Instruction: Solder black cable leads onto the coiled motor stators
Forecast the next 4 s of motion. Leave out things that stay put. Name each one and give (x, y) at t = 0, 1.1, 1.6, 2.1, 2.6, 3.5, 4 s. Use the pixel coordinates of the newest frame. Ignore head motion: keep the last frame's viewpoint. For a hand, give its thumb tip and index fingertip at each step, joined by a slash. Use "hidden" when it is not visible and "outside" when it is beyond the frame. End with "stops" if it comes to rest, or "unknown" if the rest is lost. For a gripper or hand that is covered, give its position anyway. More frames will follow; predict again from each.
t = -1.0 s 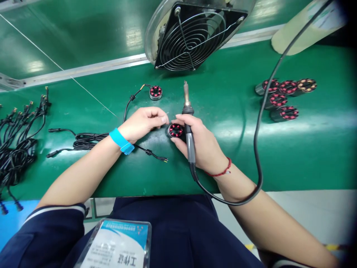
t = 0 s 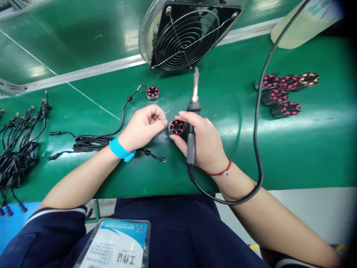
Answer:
soldering iron: (192, 127) (193, 126) (194, 127) (196, 127) (209, 124) (210, 126) (205, 129)
bundled black cable: (91, 147) (91, 147) (91, 147) (87, 148) (94, 148) (99, 148) (97, 150)
silver solder wire: (166, 113) (168, 125) (163, 113) (166, 120) (170, 127) stops
left hand: (166, 123)/(162, 123) (173, 129)/(168, 137) (166, 117)/(162, 125) (162, 146)/(162, 141) (169, 134)/(164, 136) (176, 126)/(169, 138) (171, 130)/(171, 133)
right hand: (170, 135)/(175, 114) (173, 134)/(177, 112) (176, 135)/(179, 111) (187, 134)/(180, 111) (190, 129)/(191, 106) (179, 134)/(197, 106) (183, 130)/(190, 107)

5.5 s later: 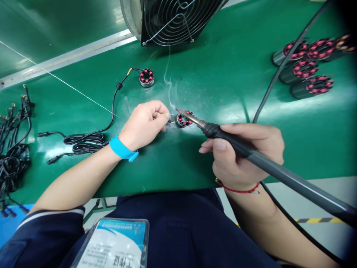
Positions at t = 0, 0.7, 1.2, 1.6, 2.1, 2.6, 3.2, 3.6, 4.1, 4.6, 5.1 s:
soldering iron: (245, 151) (196, 115) (197, 107) (202, 112) (202, 111) (197, 113) (246, 154) (240, 151) (243, 150) (232, 133) (191, 112)
left hand: (167, 117)/(167, 122) (165, 116)/(167, 121) (162, 113)/(162, 112) (168, 115)/(165, 117) (164, 117)/(168, 121) (162, 117)/(165, 120) (162, 116)/(165, 120) (162, 116)/(165, 120) stops
right hand: (206, 142)/(216, 128) (182, 119)/(171, 94) (179, 118)/(175, 90) (173, 118)/(178, 89) (173, 118)/(178, 91) (178, 113)/(177, 88) (203, 144)/(216, 131) (201, 144)/(212, 132) (204, 143)/(217, 127) (196, 120)/(188, 101) (179, 114)/(168, 95)

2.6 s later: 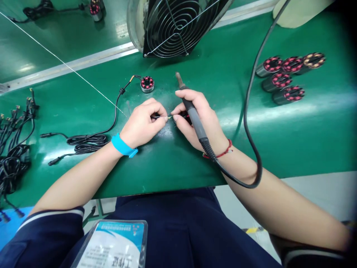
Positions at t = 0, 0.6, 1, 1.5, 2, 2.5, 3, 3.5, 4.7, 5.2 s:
soldering iron: (194, 115) (236, 151) (232, 149) (233, 147) (223, 133) (188, 115) (190, 118) (198, 115) (201, 118) (238, 153)
left hand: (162, 120)/(165, 123) (162, 118)/(164, 122) (162, 119)/(165, 122) (162, 118)/(165, 121) (163, 116)/(165, 120) (163, 116)/(166, 120) (165, 116)/(167, 119) (169, 117)/(168, 121) (162, 122)/(167, 123) (163, 121)/(166, 123)
right hand: (177, 116)/(175, 94) (199, 143)/(210, 131) (197, 144)/(207, 133) (200, 143)/(211, 127) (192, 121)/(185, 105) (178, 117)/(168, 100) (177, 121)/(172, 101) (176, 120)/(177, 97) (183, 117)/(179, 97) (203, 145)/(210, 134)

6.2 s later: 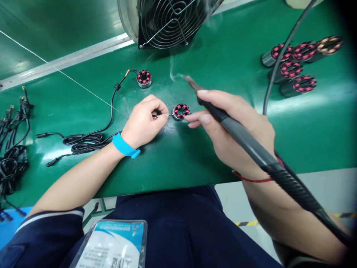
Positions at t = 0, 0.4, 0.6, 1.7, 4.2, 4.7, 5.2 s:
soldering iron: (234, 130) (191, 110) (189, 111) (184, 111) hidden hidden hidden
red coiled stator: (144, 78) (144, 78) (144, 78) (144, 78) outside outside outside
bundled black cable: (88, 148) (86, 149) (86, 148) (83, 149) (92, 65) outside hidden
bundled black cable: (83, 138) (83, 138) (83, 138) (83, 138) (100, 64) (38, 10) (24, 17)
bunch of coiled stators: hidden hidden hidden hidden (63, 12) (63, 12) (52, 6)
left hand: (162, 116)/(164, 119) (161, 117)/(165, 119) (161, 117)/(165, 119) (167, 114)/(164, 119) (90, 74)/(85, 71) outside (81, 28)/(72, 23)
right hand: (198, 118)/(193, 98) (179, 118)/(169, 95) (179, 117)/(167, 97) (174, 119)/(166, 98) unknown

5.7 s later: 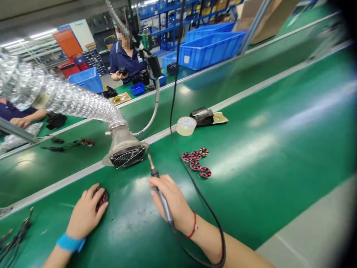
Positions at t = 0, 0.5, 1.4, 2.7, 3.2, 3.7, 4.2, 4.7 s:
soldering iron: (162, 195) (180, 184) (174, 195) hidden hidden hidden (172, 190) (171, 191)
silver solder wire: hidden hidden (115, 183) (115, 183) (115, 183) (115, 183) (113, 188) (111, 194)
bunch of coiled stators: (102, 199) hidden hidden hidden hidden hidden (185, 176) (185, 176)
right hand: (155, 191)/(146, 182) (175, 178)/(168, 168) (158, 190)/(158, 176) unknown

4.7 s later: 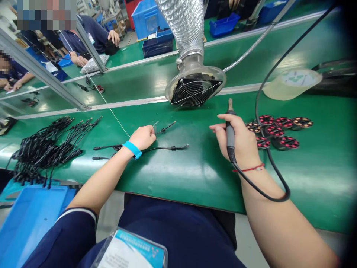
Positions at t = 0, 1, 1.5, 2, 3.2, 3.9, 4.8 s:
soldering iron: (230, 134) (266, 141) (255, 147) (208, 135) (205, 135) (205, 136) (214, 135)
silver solder wire: (155, 124) (166, 142) (184, 132) (181, 128) (180, 125) stops
red coiled stator: hidden (235, 142) (236, 142) (194, 137) (190, 135) (191, 136) (194, 136)
left hand: (152, 136)/(153, 138) (160, 146)/(159, 145) (178, 134)/(179, 138) (179, 137)/(181, 136) (184, 132)/(180, 133) (182, 135)/(180, 135) (181, 156)/(180, 155)
right hand: (217, 128)/(215, 117) (241, 134)/(242, 119) (241, 147)/(235, 136) (203, 143)/(194, 127) (186, 144)/(195, 125) (185, 142)/(195, 125) (203, 142)/(201, 123)

